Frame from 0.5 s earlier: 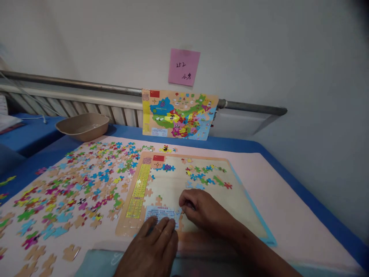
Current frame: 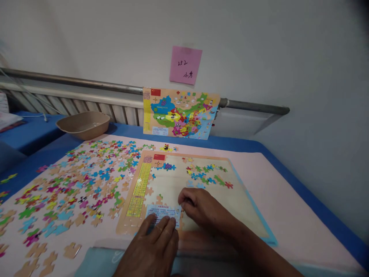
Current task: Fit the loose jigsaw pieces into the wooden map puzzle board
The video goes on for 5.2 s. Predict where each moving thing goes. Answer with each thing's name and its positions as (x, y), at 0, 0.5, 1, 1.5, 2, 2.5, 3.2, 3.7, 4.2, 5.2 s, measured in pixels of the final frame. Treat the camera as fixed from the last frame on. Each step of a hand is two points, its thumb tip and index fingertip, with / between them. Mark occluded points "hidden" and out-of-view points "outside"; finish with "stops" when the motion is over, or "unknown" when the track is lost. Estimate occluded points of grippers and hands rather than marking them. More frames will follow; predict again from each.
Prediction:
left hand: (191, 273)/(178, 232) (192, 272)/(178, 231) (186, 267)/(177, 232) (185, 261)/(177, 232) (188, 266)/(178, 231) (190, 268)/(177, 232) (179, 243)/(178, 232) (180, 248)/(179, 233) (182, 258)/(184, 254) (168, 248)/(168, 239)
right hand: (187, 206)/(183, 209) (184, 207)/(181, 209) (186, 214)/(181, 208) (182, 216)/(179, 209) (182, 216)/(179, 209) (182, 215)/(179, 209) (183, 220)/(178, 214) (189, 222)/(180, 219) (190, 223)/(181, 222) (186, 223)/(181, 222)

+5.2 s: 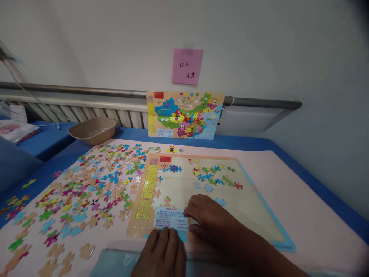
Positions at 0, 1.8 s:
left hand: (178, 251)/(178, 242) (195, 275)/(197, 270)
right hand: (195, 226)/(190, 225) (210, 210)/(210, 208)

